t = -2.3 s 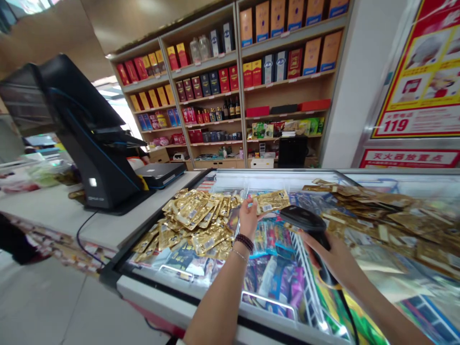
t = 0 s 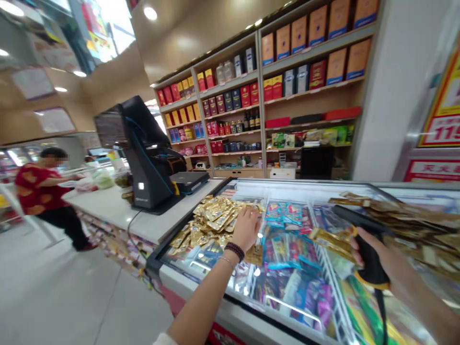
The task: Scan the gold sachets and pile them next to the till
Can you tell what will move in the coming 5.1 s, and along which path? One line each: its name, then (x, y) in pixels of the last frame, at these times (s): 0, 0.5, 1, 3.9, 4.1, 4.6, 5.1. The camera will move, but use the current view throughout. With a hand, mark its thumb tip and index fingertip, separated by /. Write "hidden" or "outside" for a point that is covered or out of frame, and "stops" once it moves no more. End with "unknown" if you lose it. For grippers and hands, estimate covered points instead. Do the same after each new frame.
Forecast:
black handheld barcode scanner: (367, 241) (415, 250) (389, 252) (427, 254) (425, 254) (371, 250) (339, 240)
gold sachet: (329, 240) (343, 242) (317, 222) hidden hidden hidden hidden
gold sachet: hidden hidden (358, 244) (366, 237) (344, 230) (301, 214) (292, 209)
left hand: (260, 222)/(262, 218) (332, 248)/(324, 223) (303, 219)/(303, 226) (356, 249)/(343, 232) (329, 237)/(320, 219) (292, 214)/(283, 216) (284, 208)/(277, 212)
right hand: (353, 230)/(354, 236) (391, 235)/(392, 245) (371, 239)/(376, 252) (414, 240)/(407, 247) (414, 240)/(404, 246) (357, 240)/(357, 252) (325, 236)/(336, 260)

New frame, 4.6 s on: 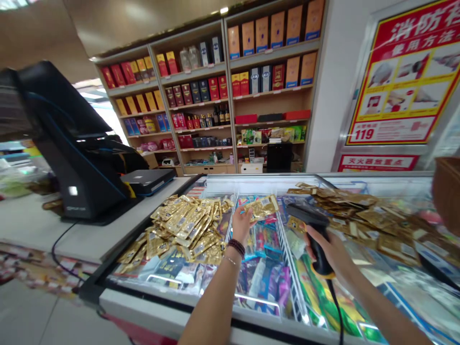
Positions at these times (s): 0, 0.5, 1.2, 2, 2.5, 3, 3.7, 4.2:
black handheld barcode scanner: (315, 233) (292, 228) (294, 228) hidden hidden (362, 233) (330, 236) (308, 237)
gold sachet: (261, 208) (253, 204) (252, 204) (184, 203) hidden hidden hidden hidden
gold sachet: hidden hidden hidden hidden hidden (307, 229) (266, 214) (259, 213)
left hand: (255, 208)/(247, 211) (248, 203)/(242, 208) (246, 203)/(241, 208) (187, 209)/(183, 203) (185, 221)/(187, 213) (276, 220)/(277, 211) (263, 220)/(257, 214) (257, 214)/(251, 213)
right hand: (305, 226)/(306, 236) (282, 226)/(290, 246) (283, 228)/(291, 246) unknown

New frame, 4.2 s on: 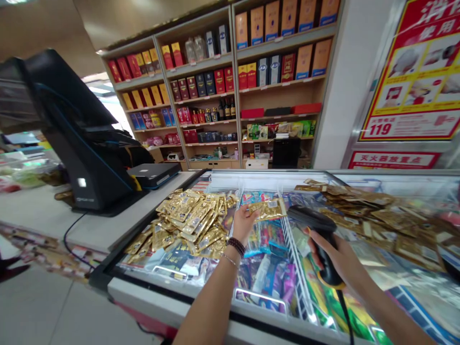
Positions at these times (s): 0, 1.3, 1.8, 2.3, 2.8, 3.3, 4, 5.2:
black handheld barcode scanner: (320, 236) hidden hidden hidden (403, 254) (375, 247) (306, 232) hidden
gold sachet: (267, 209) (194, 200) hidden hidden hidden hidden hidden hidden
gold sachet: hidden hidden hidden hidden hidden (283, 213) (264, 211) (247, 198)
left hand: (264, 210)/(258, 209) (197, 204)/(197, 199) (185, 207)/(180, 202) (264, 214)/(265, 207) (335, 216)/(332, 206) (278, 221)/(271, 206) (262, 212)/(254, 208) (238, 205)/(234, 198)

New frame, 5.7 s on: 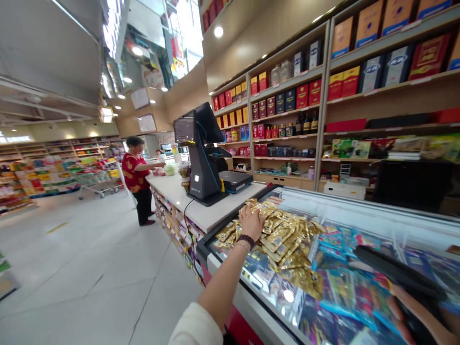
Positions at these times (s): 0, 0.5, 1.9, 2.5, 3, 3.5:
gold sachet: hidden hidden outside outside (374, 253) (376, 256)
left hand: (263, 216)/(261, 211) (319, 241)/(318, 232) outside (443, 307)/(421, 279) (369, 253)/(355, 246) (371, 256)/(359, 252)

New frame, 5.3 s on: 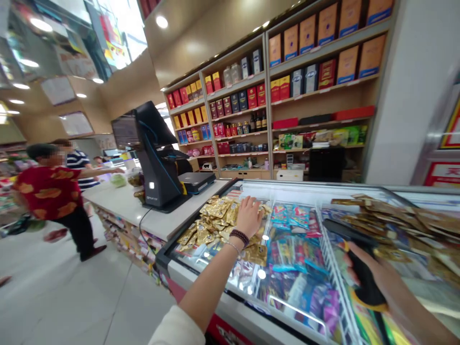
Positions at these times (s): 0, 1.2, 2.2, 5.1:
black handheld barcode scanner: (357, 252) (444, 271) (358, 246) outside
gold sachet: hidden (339, 217) (299, 214) hidden
left hand: (261, 210)/(261, 205) (337, 219)/(326, 221) (294, 218)/(288, 224) (371, 230)/(367, 219)
right hand: (342, 243)/(347, 252) (419, 255)/(418, 262) (343, 238)/(352, 257) outside/(448, 267)

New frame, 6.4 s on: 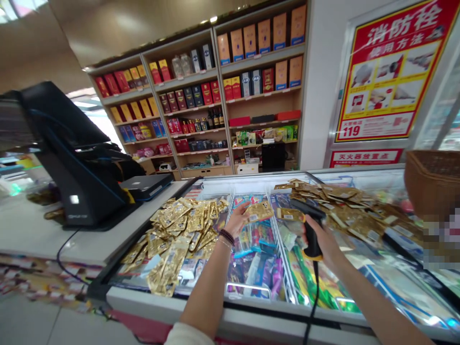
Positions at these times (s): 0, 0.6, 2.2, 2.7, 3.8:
black handheld barcode scanner: (310, 222) (279, 225) hidden (295, 213) (308, 219)
gold sachet: (259, 211) (250, 203) hidden hidden hidden
gold sachet: (290, 216) hidden hidden hidden (261, 208)
left hand: (254, 212)/(251, 204) (245, 202)/(238, 205) (174, 215)/(172, 208) (230, 205)/(233, 201) (258, 208)/(253, 207)
right hand: (304, 216)/(302, 221) (272, 226)/(281, 239) unknown

